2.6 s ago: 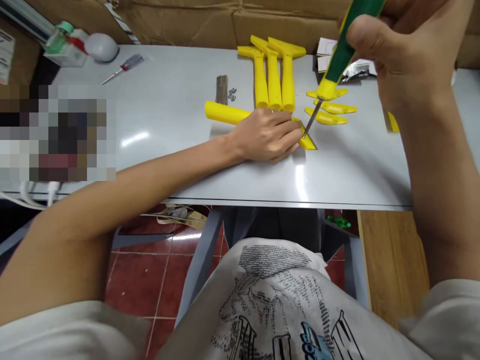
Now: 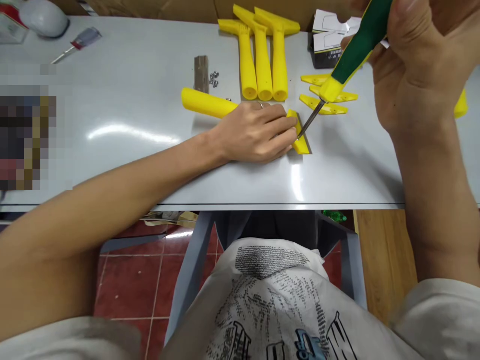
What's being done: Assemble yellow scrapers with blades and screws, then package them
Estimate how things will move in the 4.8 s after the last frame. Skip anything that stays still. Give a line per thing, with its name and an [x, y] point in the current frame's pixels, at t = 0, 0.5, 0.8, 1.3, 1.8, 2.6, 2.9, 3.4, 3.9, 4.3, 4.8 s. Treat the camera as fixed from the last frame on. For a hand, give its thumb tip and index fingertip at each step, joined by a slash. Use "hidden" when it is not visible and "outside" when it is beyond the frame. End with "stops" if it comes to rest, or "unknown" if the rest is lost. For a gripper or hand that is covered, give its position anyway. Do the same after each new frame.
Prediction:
green and yellow screwdriver: hidden [357, 41] [356, 40] [340, 44] [339, 49] [375, 16] [348, 48] [375, 35] [370, 35] [338, 63] [350, 62]
yellow scraper with blade: [248, 118] [253, 119] [253, 122] [256, 127] [256, 129] [252, 128] [234, 116] [253, 130] [253, 130] [252, 129] [261, 124]
small metal screw: hidden [300, 136] [299, 138] [298, 142] [297, 141] [308, 124] [297, 134] [321, 122] [316, 137] stops
left hand: [290, 142]/[286, 144] [292, 146]/[286, 142] [292, 145]/[287, 141] [296, 145]/[289, 141] [294, 145]/[289, 142] [284, 139]/[278, 139] [269, 124]/[265, 122] [278, 140]/[285, 144] [289, 145]/[291, 136] [286, 135]/[289, 135] [288, 132]/[286, 128]

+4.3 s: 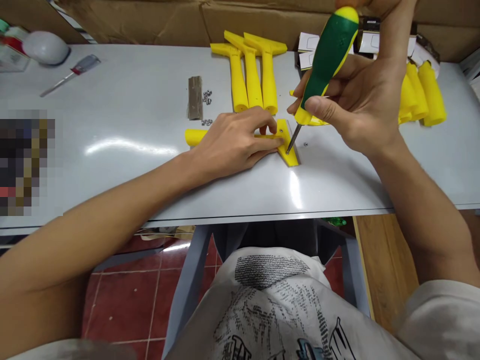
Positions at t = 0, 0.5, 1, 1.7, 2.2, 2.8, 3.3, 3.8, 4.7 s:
green and yellow screwdriver: [321, 76] [325, 81] [327, 84] [336, 78] [329, 80] [333, 71] [338, 68] [329, 76] hidden
yellow scraper with blade: [244, 140] [254, 134] [256, 131] [258, 138] [256, 131] [255, 137] [252, 132] [253, 131] [253, 144]
left hand: [277, 144]/[281, 143] [279, 141]/[278, 137] [275, 139]/[280, 135] [275, 136]/[279, 134] [267, 137]/[283, 130] [270, 143]/[279, 129] [268, 137]/[282, 133] [268, 135]/[282, 135] [270, 145]/[280, 134]
right hand: [322, 109]/outside [307, 116]/outside [322, 163]/[370, 9] [295, 135]/[374, 7] [310, 111]/outside [314, 104]/outside [346, 101]/outside [334, 123]/outside unknown

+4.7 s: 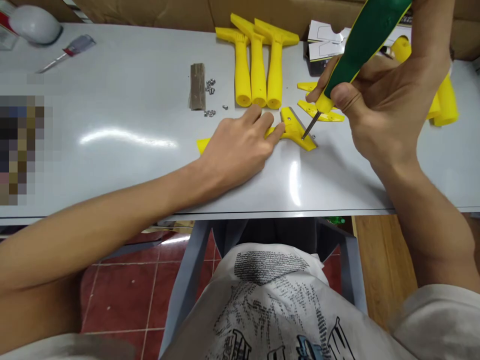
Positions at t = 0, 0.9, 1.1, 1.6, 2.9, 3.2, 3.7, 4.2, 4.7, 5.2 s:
green and yellow screwdriver: hidden [349, 69] [351, 64] [384, 76] hidden hidden hidden hidden hidden hidden
small metal screw: [314, 137] [314, 137] [314, 137] [314, 137] [300, 117] [298, 123] [299, 118] [297, 118] [295, 122] [298, 118]
left hand: [275, 140]/[285, 128] [270, 141]/[279, 137] [270, 140]/[279, 138] [264, 139]/[290, 125] [272, 115]/[283, 106] [271, 121]/[283, 108] [268, 119]/[274, 106] [273, 121]/[272, 105] [282, 115]/[279, 107] [274, 122]/[270, 104]

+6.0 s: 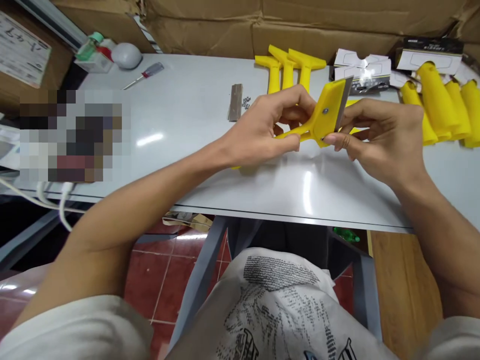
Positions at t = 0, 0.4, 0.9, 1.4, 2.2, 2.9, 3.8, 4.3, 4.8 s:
green and yellow screwdriver: hidden [386, 125] [386, 125] [389, 108] [396, 73] [374, 86] [363, 93] [371, 93] [379, 93]
yellow scraper with blade: [293, 134] [286, 144] [277, 147] [272, 146] stops
left hand: [315, 142]/[309, 126] [300, 147]/[313, 139] [295, 152]/[309, 151] [293, 146]/[292, 151] [298, 151]/[284, 159] [307, 148]/[289, 159] [301, 149]/[287, 159] [307, 148]/[288, 160] [306, 151]/[289, 161]
right hand: [316, 137]/[329, 135] [321, 143]/[329, 145] [317, 146]/[313, 148] [341, 133]/[328, 128] [375, 63]/[372, 18] [385, 104]/[426, 19] [418, 98]/outside unknown

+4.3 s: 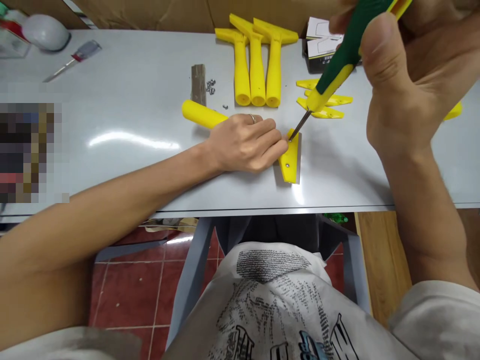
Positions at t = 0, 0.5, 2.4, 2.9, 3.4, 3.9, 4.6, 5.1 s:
green and yellow screwdriver: [339, 60] [348, 59] [352, 54] [338, 62] [340, 64] [337, 66] [332, 68] [332, 65]
yellow scraper with blade: [244, 135] [246, 137] [255, 137] [256, 138] stops
left hand: [282, 134]/[266, 149] [282, 138]/[267, 151] [280, 148]/[290, 130] [277, 142]/[276, 140] [276, 144]/[278, 140] [276, 142]/[279, 140] [277, 141]/[279, 138] [278, 142]/[280, 136]

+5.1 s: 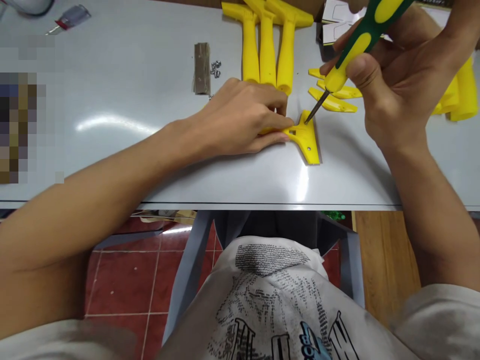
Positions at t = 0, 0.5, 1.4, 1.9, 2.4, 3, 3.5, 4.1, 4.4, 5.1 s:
green and yellow screwdriver: [356, 48] [359, 48] [353, 55] [377, 40] [385, 37] outside [386, 28] [382, 34] [380, 41] [379, 33]
yellow scraper with blade: [265, 128] [267, 128] [266, 126] [287, 130] [286, 134] [274, 122] stops
left hand: [287, 133]/[288, 127] [286, 133]/[292, 131] [282, 122]/[273, 117] [284, 132]/[278, 126] [283, 138]/[275, 133] [274, 117]/[273, 117] [268, 118]/[273, 119] [271, 118]/[278, 121] stops
right hand: [357, 70]/outside [364, 76]/outside [404, 58]/outside outside [355, 64]/outside unknown

